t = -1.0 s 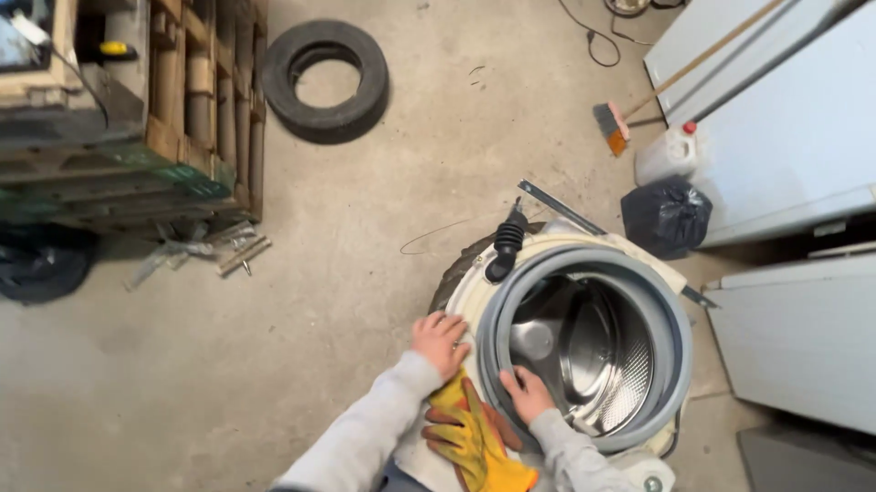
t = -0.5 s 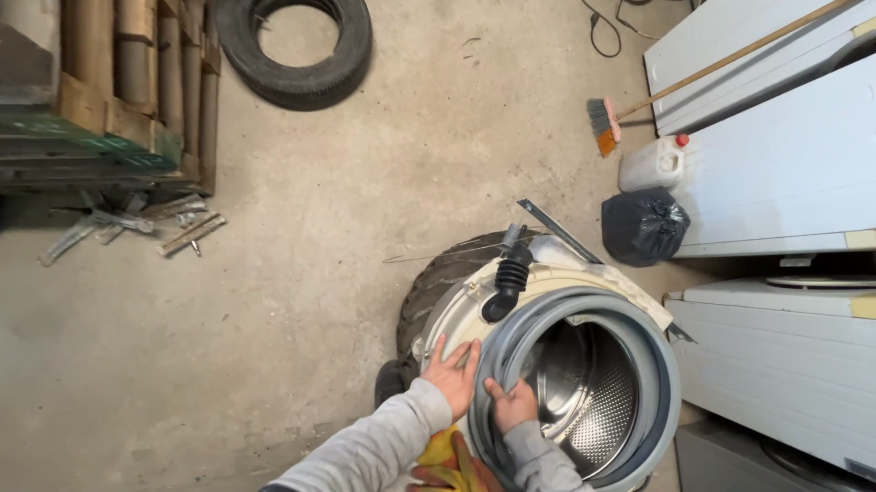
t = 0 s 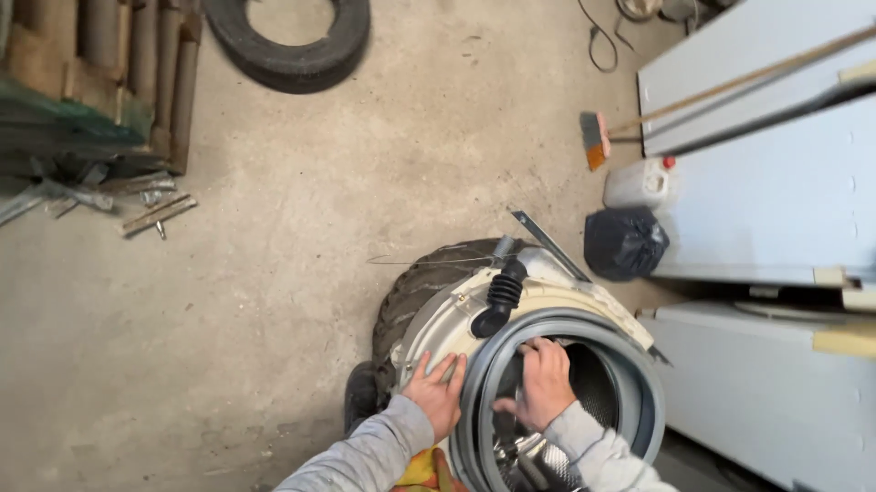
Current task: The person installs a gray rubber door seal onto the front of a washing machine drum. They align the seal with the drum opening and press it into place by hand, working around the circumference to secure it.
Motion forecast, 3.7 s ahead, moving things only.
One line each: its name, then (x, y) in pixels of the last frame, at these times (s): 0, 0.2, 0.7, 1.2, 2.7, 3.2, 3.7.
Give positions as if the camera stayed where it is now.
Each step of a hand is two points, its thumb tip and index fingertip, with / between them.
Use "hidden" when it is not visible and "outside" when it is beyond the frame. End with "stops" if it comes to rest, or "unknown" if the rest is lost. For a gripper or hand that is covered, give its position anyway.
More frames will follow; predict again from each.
gray rubber door seal: (561, 407) (544, 403) (548, 399) (540, 400) (517, 392) (519, 383) (500, 381)
washing machine drum in cream plastic tub: (539, 391) (525, 388) (533, 380) (526, 378) (518, 388) (521, 380) (498, 385)
left hand: (451, 406)/(458, 355) (452, 398)/(458, 347) (455, 382)/(468, 336) (461, 392)/(467, 351) (546, 330)/(549, 281) (512, 316)/(524, 279) (486, 316)/(494, 289)
right hand: (496, 403)/(521, 345) (519, 370)/(522, 324) (545, 326)/(531, 297) (584, 339)/(585, 304) (598, 432)/(627, 435) (593, 438)/(622, 432) (587, 445)/(622, 443)

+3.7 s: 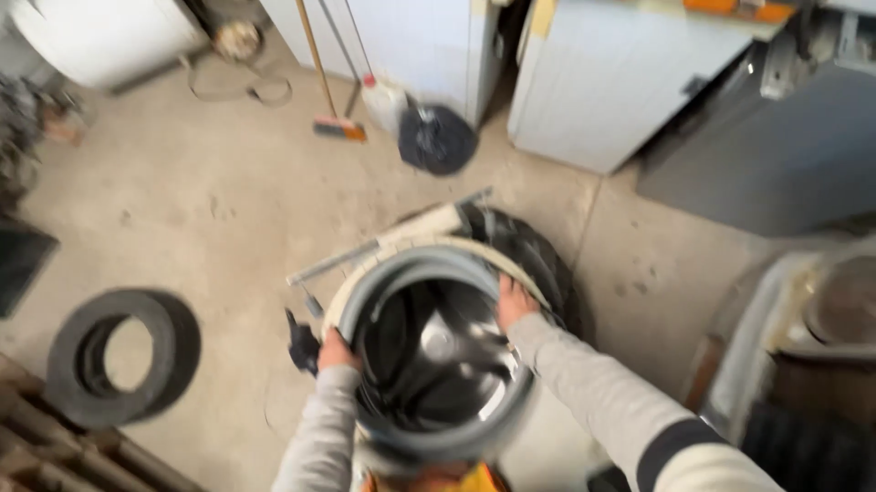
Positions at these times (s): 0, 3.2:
gray rubber door seal: (433, 355) outside
washing machine drum in cream plastic tub: (435, 358) outside
left hand: (357, 355)/(336, 337) outside

